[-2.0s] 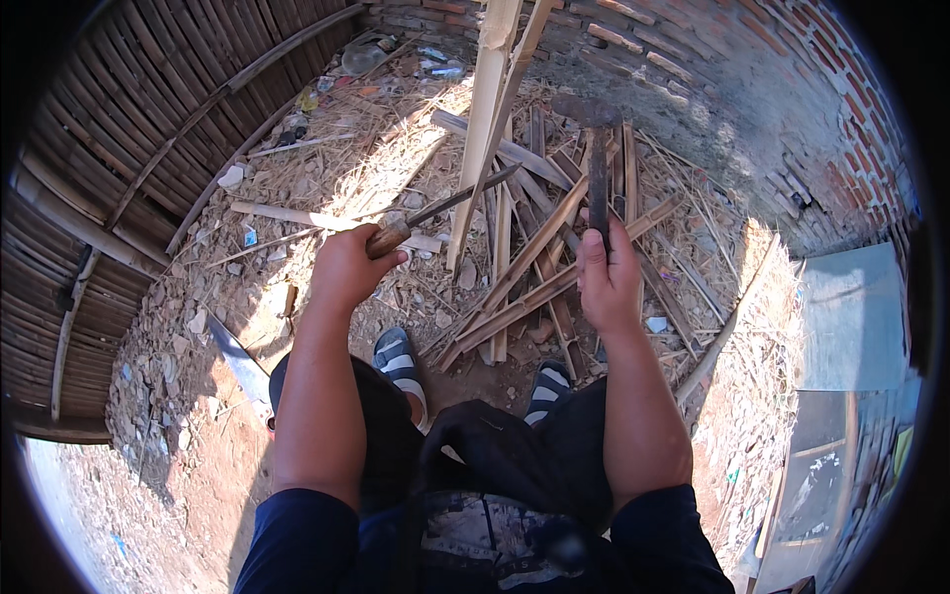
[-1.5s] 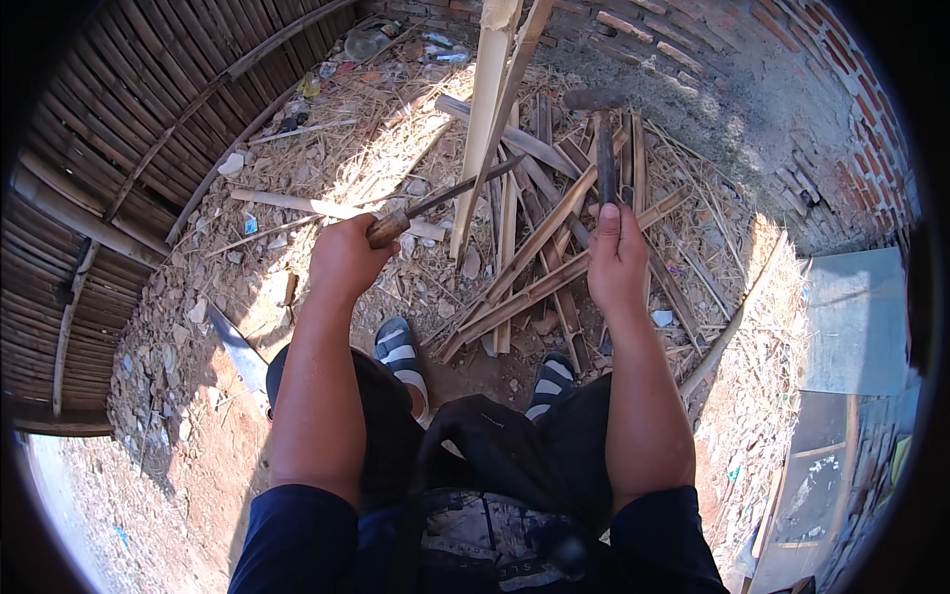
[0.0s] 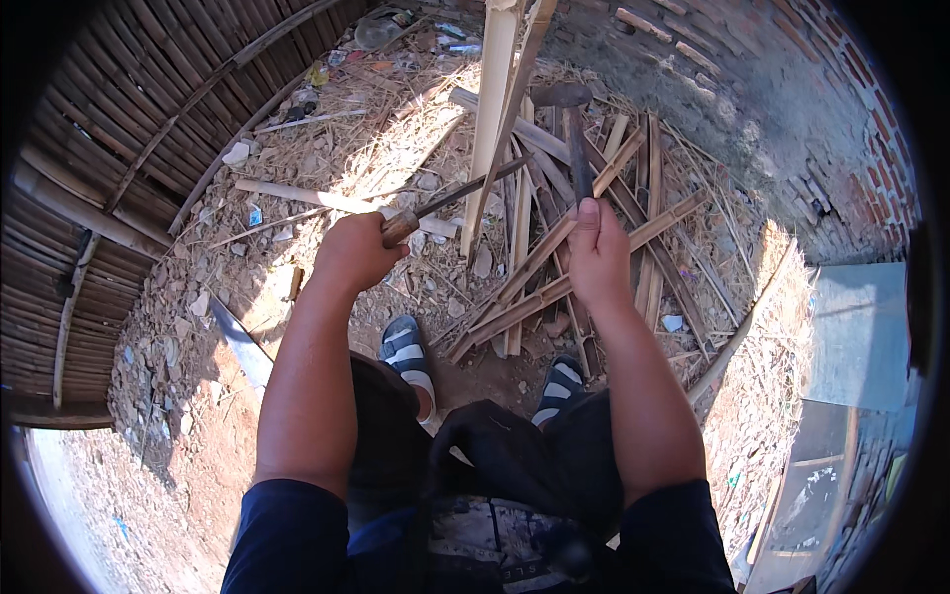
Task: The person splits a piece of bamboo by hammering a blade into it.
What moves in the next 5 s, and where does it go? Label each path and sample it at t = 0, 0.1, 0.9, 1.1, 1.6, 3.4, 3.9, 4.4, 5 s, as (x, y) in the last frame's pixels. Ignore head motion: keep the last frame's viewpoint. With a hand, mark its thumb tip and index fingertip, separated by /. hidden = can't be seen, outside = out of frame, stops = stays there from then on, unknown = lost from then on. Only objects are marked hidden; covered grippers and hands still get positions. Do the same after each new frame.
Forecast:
wooden-handled machete: (448, 199) (450, 200) (448, 201) (454, 201) (454, 201) (440, 223) stops
metal hammer: (577, 146) (572, 155) (561, 159) (549, 180) (558, 174) (510, 213) stops
long partly split bamboo piece: (497, 104) (500, 105) (493, 111) (501, 115) (500, 115) (482, 120) (474, 122) (474, 126) (475, 132)
right hand: (577, 204)/(573, 227) (572, 209)/(572, 229) (576, 207)/(570, 230) (566, 223)/(567, 239) (562, 217)/(565, 236) (524, 236)/(535, 254) (527, 241)/(538, 260) (534, 243)/(540, 260) (523, 242)/(532, 260)

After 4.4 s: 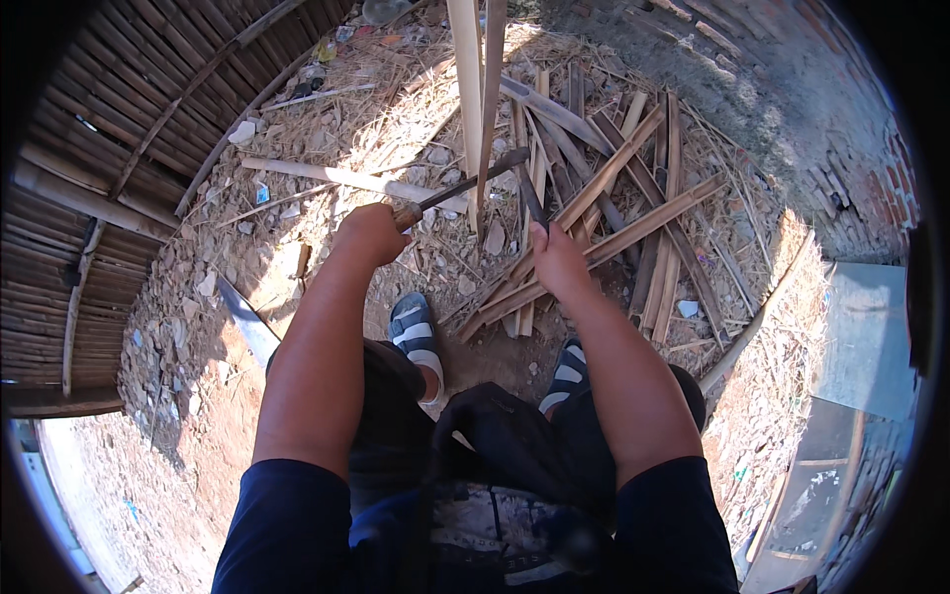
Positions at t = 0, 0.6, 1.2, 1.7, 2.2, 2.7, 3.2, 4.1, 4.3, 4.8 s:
metal hammer: (528, 192) (523, 192) (523, 176) (510, 188) (521, 191) (533, 177) (547, 155) (551, 151) (545, 159) (562, 149)
long partly split bamboo piece: (478, 97) (480, 103) (470, 101) (478, 100) (472, 101) (471, 106) (464, 110) stops
right hand: (542, 219)/(549, 236) (532, 218)/(541, 237) (536, 204)/(544, 224) (522, 216)/(532, 233) (527, 221)/(536, 235) (521, 232)/(541, 227) (526, 208)/(549, 205) (527, 201)/(550, 197) (531, 212)/(550, 210) (533, 200)/(553, 201)

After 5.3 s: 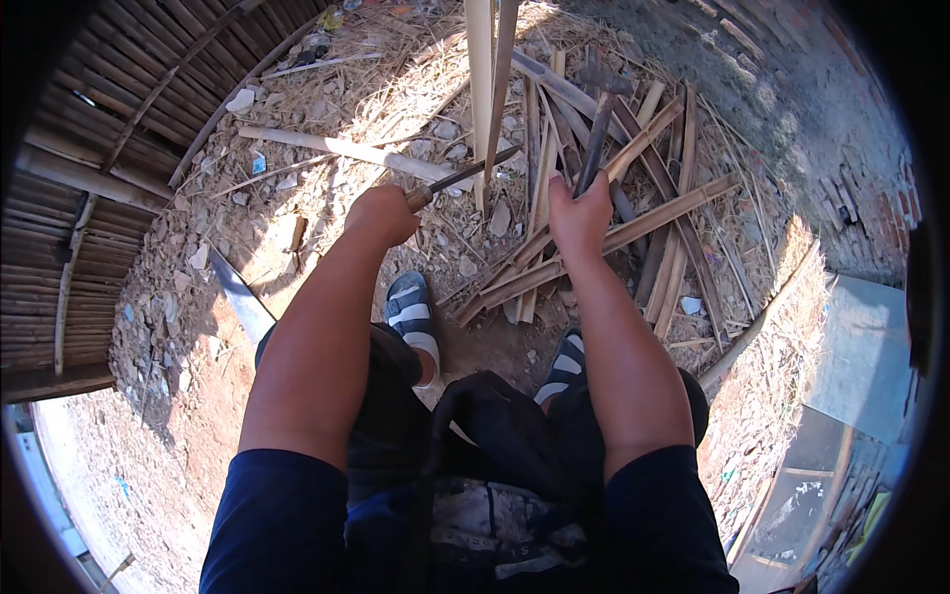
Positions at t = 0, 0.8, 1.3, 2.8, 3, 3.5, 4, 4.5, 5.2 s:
wooden-handled machete: (457, 177) (455, 176) (465, 172) (473, 172) (476, 167) (478, 170) stops
metal hammer: (598, 134) (531, 179) (557, 134) (517, 156) (553, 136) (542, 148) (548, 153) (611, 125) (542, 165)
long partly split bamboo piece: (488, 89) (476, 86) (502, 82) (519, 78) (516, 83) (517, 80) (524, 80) (524, 76) (516, 81)
left hand: (416, 221)/(396, 211) (415, 222)/(395, 213) (430, 208)/(406, 209) (448, 214)/(433, 206) (448, 213)/(434, 205) (454, 214)/(432, 209) (456, 215)/(436, 214) (444, 216)/(429, 214) (439, 217)/(426, 216)
right hand: (548, 184)/(576, 181) (523, 227)/(544, 223) (564, 190)/(561, 206) (530, 197)/(536, 214) (543, 186)/(548, 204) (532, 197)/(540, 211) (535, 201)/(547, 213) (603, 164)/(601, 175) (551, 190)/(562, 205)

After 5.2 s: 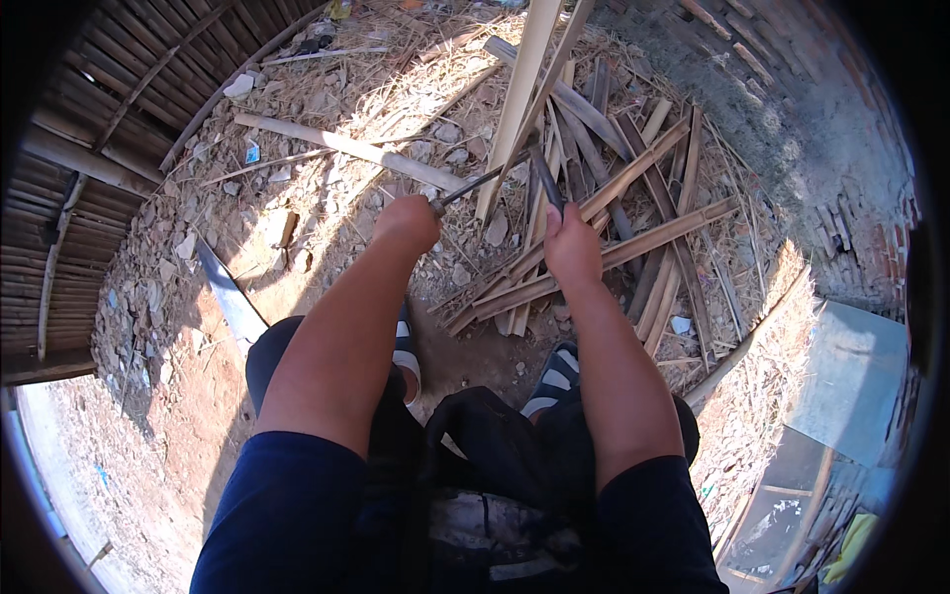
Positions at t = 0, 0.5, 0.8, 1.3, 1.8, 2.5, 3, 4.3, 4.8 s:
metal hammer: (546, 178) (608, 144) (549, 175) (551, 172) (531, 221) (539, 179) (537, 182) (539, 171) (535, 182)
long partly split bamboo piece: (525, 89) (535, 88) (534, 87) (530, 88) (517, 90) (516, 93) (516, 93) (504, 96) (508, 93)
right hand: (553, 205)/(563, 220) (592, 185)/(589, 199) (556, 208)/(564, 219) (562, 203)/(564, 220) (548, 233)/(553, 251) (545, 211)/(553, 226) (538, 214)/(551, 228) (547, 198)/(553, 213) (540, 213)/(547, 228)

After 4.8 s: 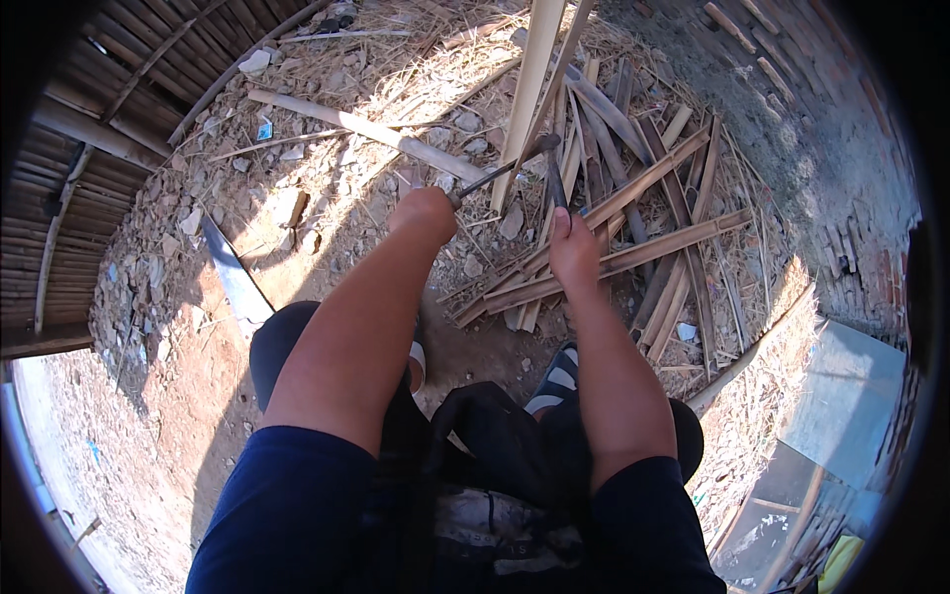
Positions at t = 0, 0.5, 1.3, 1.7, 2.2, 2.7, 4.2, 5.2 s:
metal hammer: (555, 178) (553, 183) (580, 143) (556, 178) (555, 183) (588, 152) (606, 139) (579, 160)
right hand: (559, 210)/(565, 225) (553, 214)/(560, 227) (578, 181)/(579, 198) (561, 206)/(571, 222) (562, 209)/(570, 223) (589, 193)/(582, 209) (595, 179)/(590, 195) (578, 194)/(580, 208)

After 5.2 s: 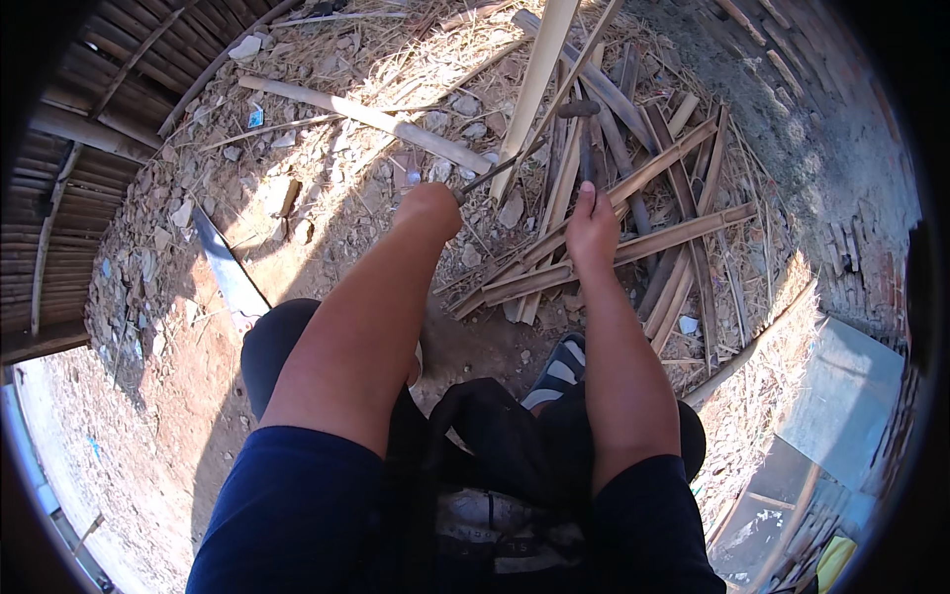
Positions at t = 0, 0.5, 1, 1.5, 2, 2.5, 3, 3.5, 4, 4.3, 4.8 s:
wooden-handled machete: (494, 171) (495, 175) (493, 175) (491, 183) (488, 183) (487, 180) (487, 179) (485, 181) (485, 181) (488, 185) (487, 191)
metal hammer: (586, 148) (582, 145) (562, 162) (541, 186) (543, 184) (545, 187) (562, 159) (583, 147) (598, 126) (541, 179) (535, 192)
long partly split bamboo piece: (542, 82) (544, 81) (538, 87) (556, 86) (534, 85) (523, 86) (521, 88) (521, 90) (519, 90) (527, 90) (533, 89)
right hand: (585, 184)/(586, 198) (581, 180)/(582, 198) (571, 194)/(571, 211) (549, 207)/(557, 224) (548, 211)/(556, 228) (553, 209)/(558, 229) (561, 193)/(564, 211) (566, 184)/(567, 201) (582, 168)/(578, 183) (548, 206)/(554, 224) (540, 214)/(547, 232)

